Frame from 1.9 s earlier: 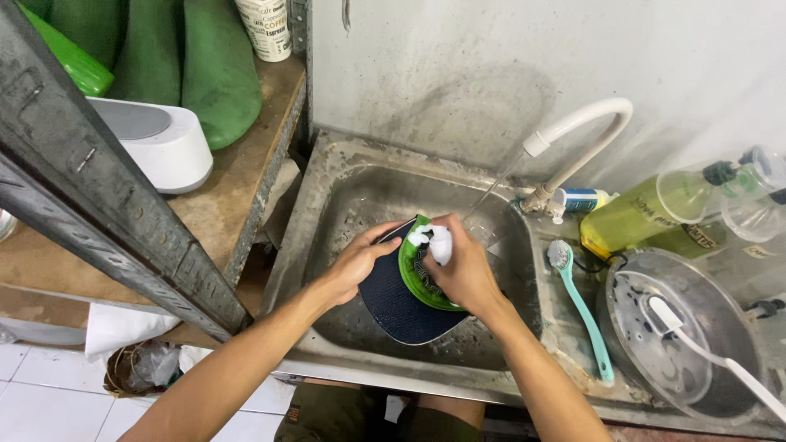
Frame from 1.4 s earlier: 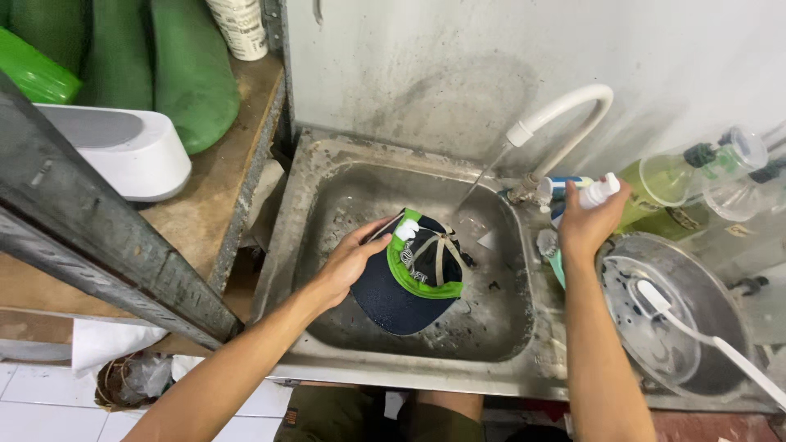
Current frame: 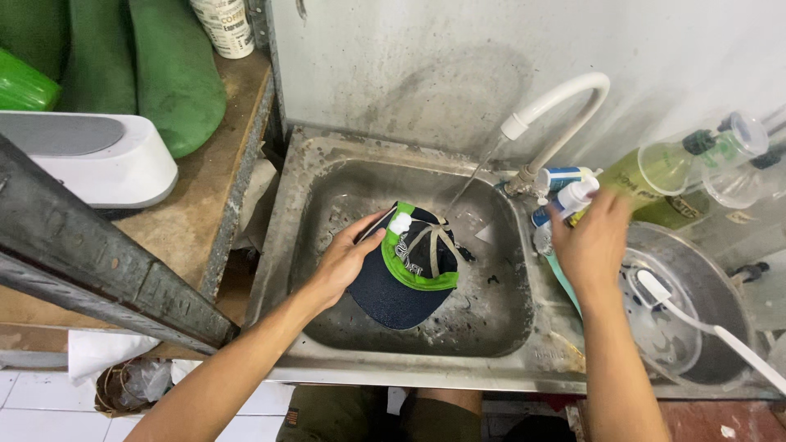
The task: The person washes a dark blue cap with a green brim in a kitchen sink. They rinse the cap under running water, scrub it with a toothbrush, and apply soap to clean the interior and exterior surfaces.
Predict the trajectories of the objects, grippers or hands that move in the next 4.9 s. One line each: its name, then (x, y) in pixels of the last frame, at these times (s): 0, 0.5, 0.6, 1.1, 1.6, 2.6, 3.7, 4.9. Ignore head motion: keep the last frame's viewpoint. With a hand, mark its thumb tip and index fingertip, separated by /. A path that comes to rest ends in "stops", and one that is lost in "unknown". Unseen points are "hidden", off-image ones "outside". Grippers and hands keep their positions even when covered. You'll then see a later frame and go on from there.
dark blue cap with green band: (404, 265) (410, 260) (406, 263) (394, 267) (400, 277) (424, 236) (420, 244) (423, 262)
teal scrub brush: (561, 276) (523, 294) (485, 302) (411, 259) (425, 261) (458, 247) (471, 264) (472, 255)
left hand: (384, 229)/(391, 212) (385, 225)/(395, 207) (382, 228)/(391, 211) (363, 235)/(366, 211) (372, 243)/(383, 219) (401, 196)/(408, 178) (394, 202)/(398, 194) (401, 208)/(404, 205)
right hand: (547, 214)/(591, 197) (500, 249)/(515, 230) (458, 258)/(465, 235) (396, 250)/(391, 246) (414, 263)/(402, 257) (431, 257)/(423, 252) (435, 253)/(422, 232) (437, 238)/(428, 219)

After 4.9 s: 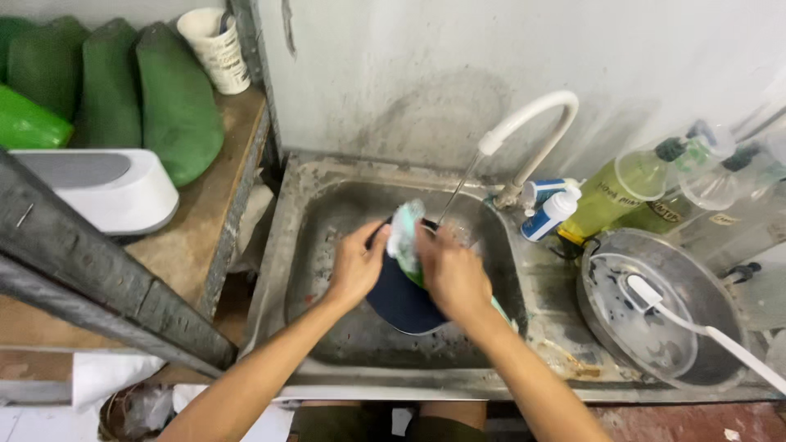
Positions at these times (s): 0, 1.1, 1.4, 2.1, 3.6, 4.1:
dark blue cap with green band: (411, 275) (442, 270) (458, 255) (465, 229) (454, 246) (460, 252)
teal scrub brush: (436, 258) (459, 238) (490, 220) (505, 212) (506, 236) (523, 212)
left hand: (387, 224)/(391, 222) (425, 224)/(431, 220) (441, 205)/(444, 202) (454, 180)/(460, 176) (434, 242)/(430, 217) (456, 272)/(454, 263)
right hand: (424, 251)/(414, 233) (454, 227)/(452, 230) (487, 212)/(489, 195) (502, 210)/(505, 189) (492, 222)/(525, 194) (499, 216)/(522, 188)

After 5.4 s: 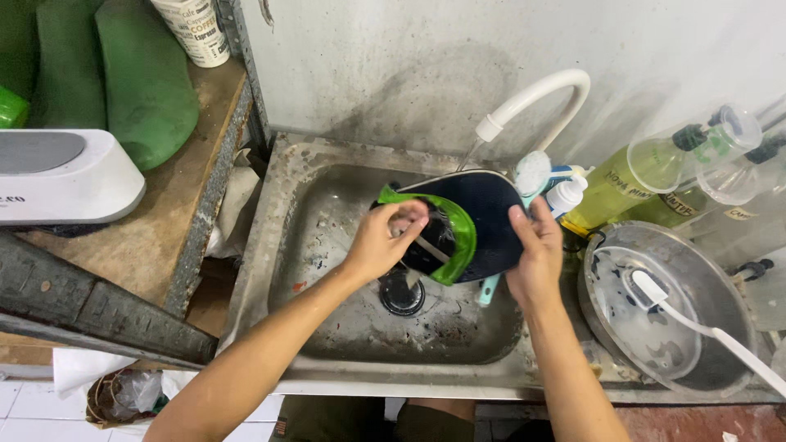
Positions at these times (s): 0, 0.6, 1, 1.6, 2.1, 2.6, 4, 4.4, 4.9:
dark blue cap with green band: (452, 228) (475, 233) (470, 220) (473, 216) (469, 218) (449, 256) (430, 212) (429, 222) (428, 214)
teal scrub brush: (521, 209) (561, 205) (559, 207) (560, 219) (557, 222) (512, 236) (430, 247) (452, 227) (441, 237)
left hand: (430, 223)/(428, 211) (412, 243)/(415, 221) (395, 200)/(393, 186) (394, 184)/(404, 178) (394, 189)/(401, 188) (427, 225)/(409, 191) (394, 196)/(403, 202) (402, 195)/(407, 215) (404, 199)/(418, 212)
right hand: (513, 205)/(518, 184) (554, 200)/(559, 178) (555, 198)/(560, 183) (573, 201)/(574, 193) (564, 199)/(563, 192) (506, 208)/(509, 198) (426, 259)/(418, 228) (452, 238)/(444, 209) (443, 247)/(432, 218)

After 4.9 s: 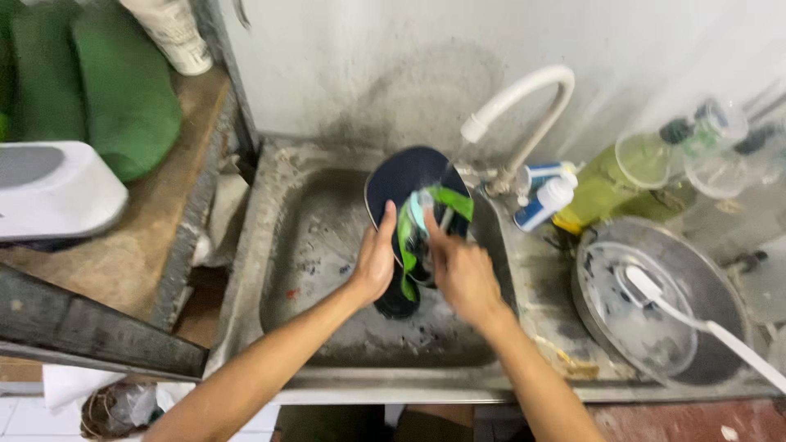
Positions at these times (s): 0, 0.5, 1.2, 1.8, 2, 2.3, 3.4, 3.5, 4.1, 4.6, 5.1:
dark blue cap with green band: (418, 216) (417, 214) (427, 223) (425, 219) (423, 223) (421, 225) (464, 204) (464, 204) (414, 254) (409, 257) (406, 261)
teal scrub brush: (431, 238) (426, 245) (432, 242) (432, 251) (450, 228) (446, 235) (508, 233) (509, 233) (481, 252) (466, 249) (461, 242)
left hand: (392, 202)/(408, 215) (386, 205)/(401, 212) (400, 207)/(417, 217) (397, 198)/(409, 219) (398, 195)/(418, 206) (386, 204)/(401, 216) (430, 167)/(439, 181) (433, 163)/(439, 175) (404, 211)/(400, 208) (403, 213)/(406, 209) (405, 218)/(400, 223)
right hand: (433, 248)/(421, 220) (429, 251)/(419, 218) (432, 261)/(422, 223) (427, 266)/(420, 234) (446, 232)/(441, 209) (436, 243)/(431, 214) (509, 215)/(533, 195) (509, 214)/(533, 199) (467, 224)/(464, 228) (450, 232)/(468, 213) (453, 238)/(458, 211)

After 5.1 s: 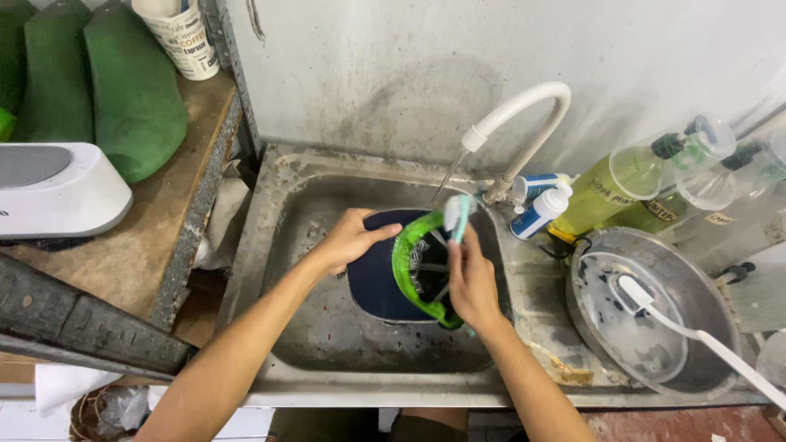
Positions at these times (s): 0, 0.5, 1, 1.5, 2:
dark blue cap with green band: (405, 266) (405, 257) (404, 256) (403, 250) (404, 258)
teal scrub brush: (459, 249) (446, 259) (449, 260) (449, 271) (454, 272)
left hand: (406, 224)/(400, 229) (402, 222)/(399, 222) (405, 221)/(398, 223) (397, 212)/(391, 220) (391, 217)/(387, 214)
right hand: (453, 245)/(457, 218) (428, 254)/(417, 234) (429, 258)/(421, 246) (426, 270)/(423, 264) (432, 271)/(412, 252)

